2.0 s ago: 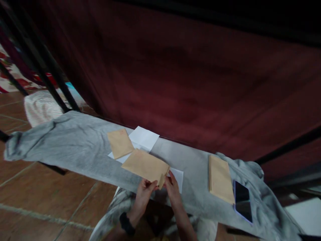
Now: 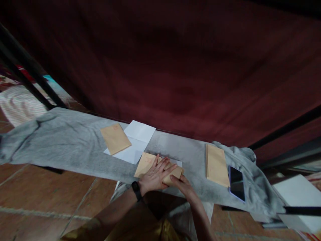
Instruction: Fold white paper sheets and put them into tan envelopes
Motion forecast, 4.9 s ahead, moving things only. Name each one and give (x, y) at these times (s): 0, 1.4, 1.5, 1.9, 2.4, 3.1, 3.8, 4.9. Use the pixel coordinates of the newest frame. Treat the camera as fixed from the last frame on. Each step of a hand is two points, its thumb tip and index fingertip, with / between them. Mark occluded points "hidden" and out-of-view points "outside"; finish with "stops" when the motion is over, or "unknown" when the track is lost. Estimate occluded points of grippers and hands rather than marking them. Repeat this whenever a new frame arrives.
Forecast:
tan envelope: (159, 170) (155, 168) (154, 167) (138, 168) (138, 169) (140, 170) (155, 174) (165, 161)
small folded white paper: (175, 163) (175, 163) (175, 163) (170, 168) (184, 157) (177, 170) hidden hidden
left hand: (167, 187)/(175, 166) (155, 178)/(162, 158) (154, 177)/(160, 157) (137, 179)/(140, 157) (136, 180)/(140, 158) (137, 183)/(144, 161) (152, 185)/(159, 163) (157, 171)/(153, 153)
right hand: (171, 176)/(169, 173) (180, 172)/(179, 167) (181, 172)/(180, 167) (175, 172)/(180, 169) (187, 166)/(184, 164) (182, 170)/(178, 170) unknown

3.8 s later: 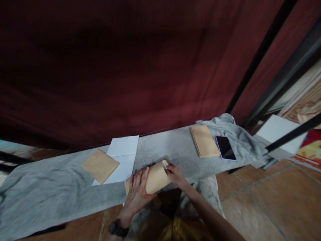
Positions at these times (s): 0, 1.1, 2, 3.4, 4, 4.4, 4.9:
tan envelope: (149, 180) (154, 163) (157, 153) (155, 158) stops
left hand: (151, 191)/(148, 168) (150, 177)/(138, 163) (159, 169)/(158, 167) (164, 156)/(163, 147) (166, 176)/(165, 164) (161, 173)/(164, 167) (159, 173)/(163, 169)

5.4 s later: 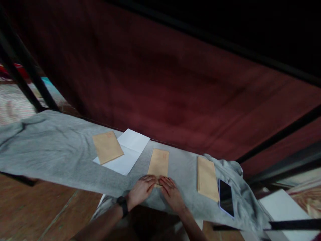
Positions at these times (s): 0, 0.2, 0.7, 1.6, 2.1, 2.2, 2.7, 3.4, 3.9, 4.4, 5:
left hand: (154, 185)/(158, 185) (157, 181)/(160, 180) (166, 164)/(167, 155) (166, 180)/(168, 172) (157, 186)/(164, 178) (157, 186)/(163, 178) (162, 177)/(165, 168) (171, 161)/(169, 152) (158, 184)/(163, 175) (154, 184)/(154, 172) (155, 198)/(160, 184)
right hand: (162, 189)/(158, 180) (166, 188)/(160, 182) (167, 187)/(162, 182) (167, 187)/(163, 184) (163, 192)/(160, 184) (161, 195)/(158, 185) (159, 197)/(160, 183) (159, 195)/(158, 181) (159, 194)/(159, 183) (160, 196)/(165, 183) (158, 199)/(161, 186)

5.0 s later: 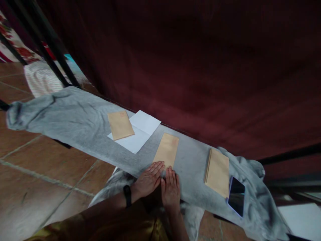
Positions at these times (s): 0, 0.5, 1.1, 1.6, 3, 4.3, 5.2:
left hand: (159, 179)/(165, 168) (175, 155)/(177, 147) (174, 160)/(176, 151) (164, 166)/(162, 154) (163, 166)/(162, 152) (179, 155)/(179, 145) (169, 181)/(174, 172)

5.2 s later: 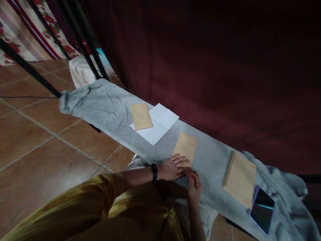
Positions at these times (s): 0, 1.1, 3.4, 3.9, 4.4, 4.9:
left hand: (185, 176)/(190, 169) (171, 168)/(180, 169) unknown
right hand: (191, 175)/(187, 175) (188, 151)/(191, 144) (216, 165)/(223, 158) (237, 170)/(254, 177) (233, 167)/(245, 168) (179, 164)/(184, 154)

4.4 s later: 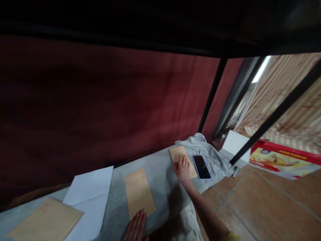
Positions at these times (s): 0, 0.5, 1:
left hand: (143, 233)/(147, 218) outside/(145, 221) (148, 196)/(143, 185)
right hand: (175, 165)/(180, 157) (142, 215)/(140, 200) (149, 220)/(144, 207)

